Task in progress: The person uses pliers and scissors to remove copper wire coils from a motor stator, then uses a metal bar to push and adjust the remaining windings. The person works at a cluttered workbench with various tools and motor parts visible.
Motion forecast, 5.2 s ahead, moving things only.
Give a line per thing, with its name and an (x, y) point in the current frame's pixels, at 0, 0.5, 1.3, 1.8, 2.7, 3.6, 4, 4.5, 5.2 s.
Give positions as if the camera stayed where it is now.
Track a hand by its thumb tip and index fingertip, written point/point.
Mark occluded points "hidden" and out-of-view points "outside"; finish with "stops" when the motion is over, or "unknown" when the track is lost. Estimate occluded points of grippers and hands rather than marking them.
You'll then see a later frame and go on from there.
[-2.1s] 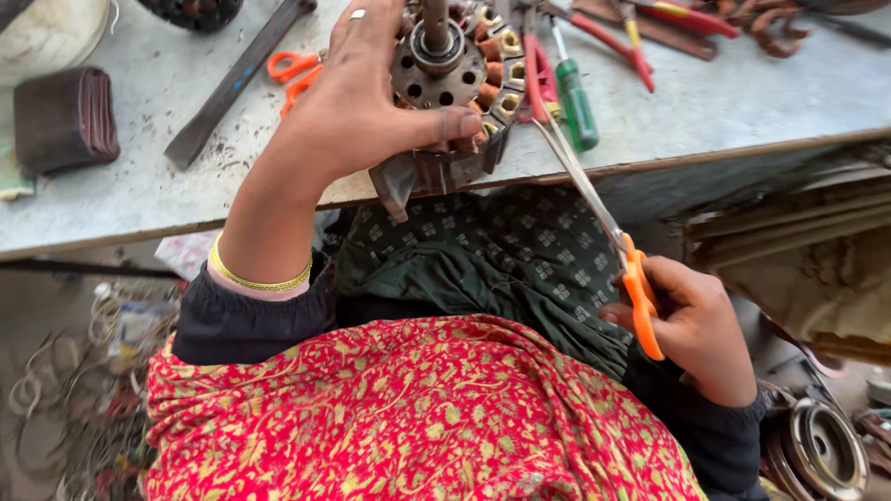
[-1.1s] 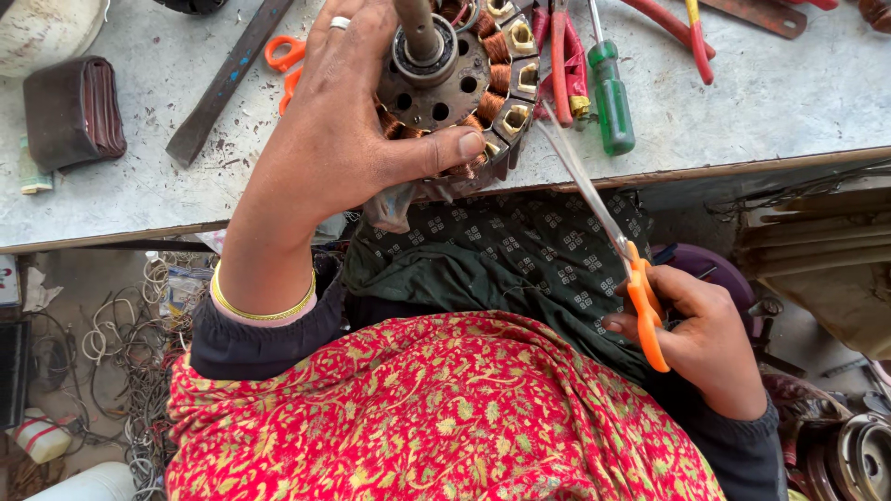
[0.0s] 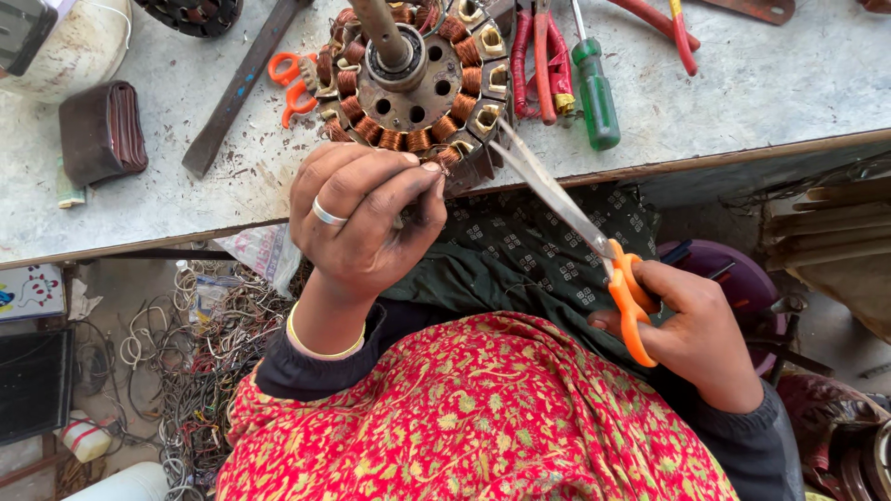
large orange-handled scissors: (604, 255) (625, 255) (680, 206) (688, 229) stops
flat rusty metal bar with a hole: (752, 6) (752, 6) (752, 6) (752, 6) (827, 69) outside outside outside outside
left hand: (437, 171)/(425, 175) (438, 172)/(428, 169) (380, 184)/(290, 89) (317, 199)/(288, 110) (292, 157)/(309, 120) (480, 406)/(440, 327) (518, 406)/(513, 383) (452, 423)/(446, 417) (435, 419)/(414, 408)
right hand: (595, 321)/(620, 285) (591, 310)/(620, 273) (741, 162)/(765, 114) (780, 33)/outside outside (700, 341)/(719, 298) (623, 430)/(682, 360) outside outside

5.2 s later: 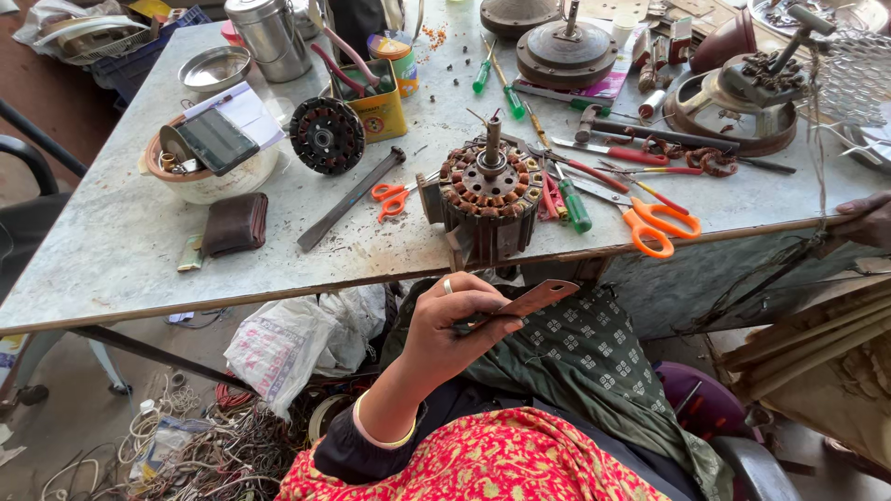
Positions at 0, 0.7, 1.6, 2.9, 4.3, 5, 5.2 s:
flat rusty metal bar with a hole: (523, 303) (528, 303) (540, 284) (660, 286) (620, 320) (562, 337) (564, 353)
left hand: (517, 326)/(508, 308) (528, 322)/(518, 303) (516, 300)/(515, 283) (525, 332)/(492, 260) (542, 345)/(543, 311) (553, 359)/(550, 318) (566, 369)/(566, 307)
right hand: (812, 377)/(811, 332) (772, 407)/(763, 385) (700, 367)/(679, 303) (645, 333)/(625, 327) (620, 367)/(609, 356) (594, 388)/(584, 365) (662, 377)/(657, 391)

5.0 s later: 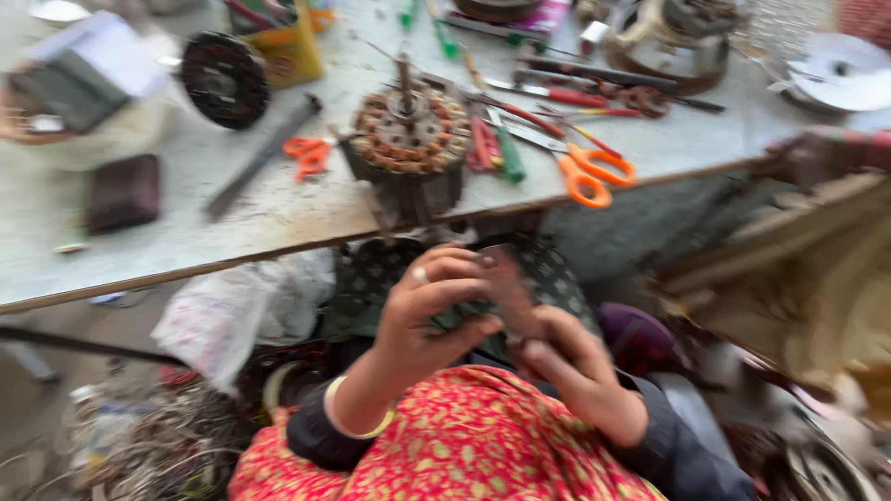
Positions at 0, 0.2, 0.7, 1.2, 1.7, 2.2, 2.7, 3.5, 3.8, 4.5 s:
flat rusty metal bar with a hole: (512, 299) (516, 316) (524, 357) (513, 373) (524, 359) (512, 334) (401, 438) (644, 313) (739, 364) (737, 409)
left hand: (499, 329)/(493, 285) (510, 341)/(508, 273) (505, 390)/(530, 341) (505, 402)/(527, 352) (480, 395)/(492, 299) (468, 357)/(479, 271) (428, 451)/(283, 346) (430, 338)/(401, 290) (392, 324)/(325, 274) (407, 388)/(278, 403)
right hand: (549, 348)/(537, 326) (615, 333)/(611, 346) (544, 382)/(535, 361) (530, 398)/(533, 364) (546, 370)/(525, 379) (537, 353)/(526, 361) (663, 372)/(647, 335) (620, 347)/(598, 331) (667, 373)/(677, 344) (654, 393)/(673, 369)

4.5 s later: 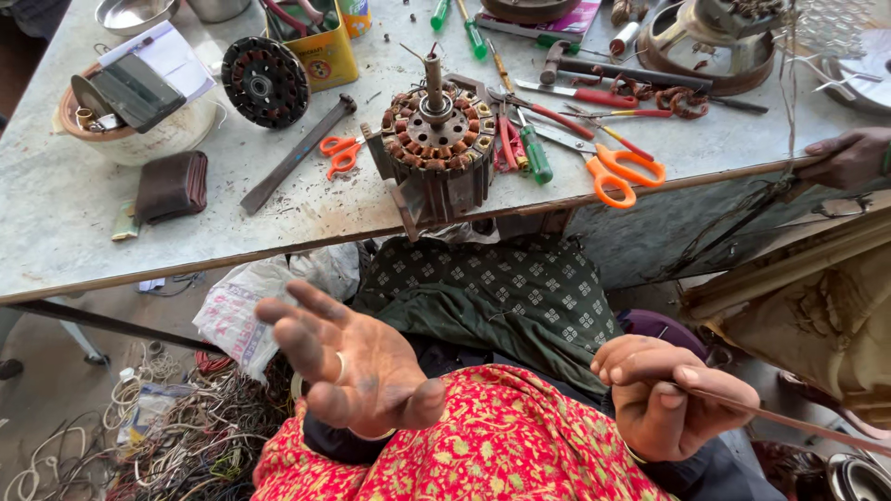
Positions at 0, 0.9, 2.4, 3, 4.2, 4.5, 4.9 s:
flat rusty metal bar with a hole: (773, 416) (686, 305) (626, 276) (522, 193) (501, 169) (520, 166) (489, 148)
left hand: (430, 372)/(307, 373) (374, 230)/(239, 197) (430, 113)/(372, 29) (477, 97)/(476, 89) (448, 68)/(472, 90) (447, 69)/(473, 91) (438, 63)/(472, 87)
right hand: (683, 396)/(704, 372) (621, 341)/(631, 311) (609, 311)/(603, 298) (537, 226)/(534, 213) (506, 210)/(517, 210) (523, 202)/(533, 204) (497, 197)/(508, 188)

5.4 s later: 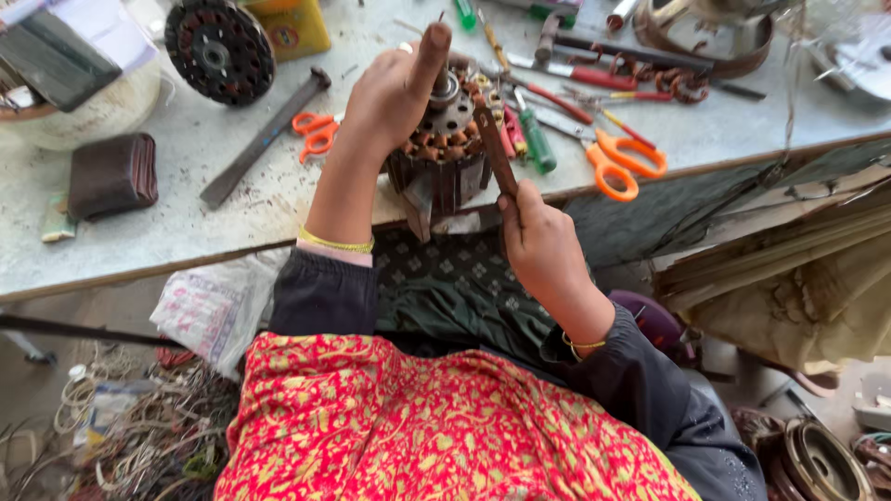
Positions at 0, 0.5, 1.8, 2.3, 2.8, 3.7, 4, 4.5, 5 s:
flat rusty metal bar with a hole: (497, 156) (522, 154) (495, 160) (481, 129) (487, 143) (506, 149) (482, 137) (497, 159) (509, 178)
left hand: (436, 36)/(413, 95) (425, 25)/(411, 89) (430, 36)/(419, 77) (430, 30)/(423, 72) (429, 30)/(416, 88) (455, 45)/(418, 96) (450, 41)/(423, 95) stops
right hand: (505, 202)/(519, 204) (529, 197)/(538, 166) (506, 197)/(524, 192) (493, 162)/(508, 154) (502, 182)/(515, 172) (516, 186)/(530, 185) (497, 175)/(511, 170) (507, 193)/(522, 192) (516, 214)/(532, 213)

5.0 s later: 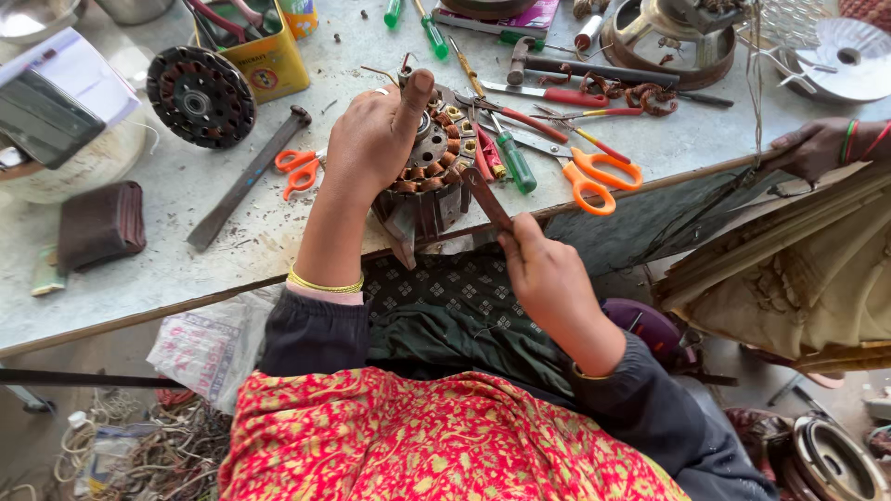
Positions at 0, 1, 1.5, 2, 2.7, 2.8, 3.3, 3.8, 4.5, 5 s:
flat rusty metal bar with a hole: (491, 205) (477, 177) (484, 234) (566, 249) (509, 200) (494, 192) (452, 158) (454, 161) (464, 167) (462, 151)
left hand: (423, 80)/(399, 134) (422, 77)/(406, 129) (414, 74)/(404, 123) (412, 82)/(399, 127) (416, 80)/(404, 125) (418, 80)/(404, 127) (421, 76)/(405, 131) (423, 86)/(411, 133) (432, 90)/(423, 132) (434, 85)/(421, 129)
right hand: (502, 239)/(516, 237) (493, 215)/(505, 208) (499, 256)/(509, 248) (568, 260)/(563, 231) (515, 231)/(515, 201) (505, 227)/(507, 202) (476, 196)/(485, 185) (477, 196)/(484, 192) (475, 204)/(485, 200) (477, 189)/(484, 182)

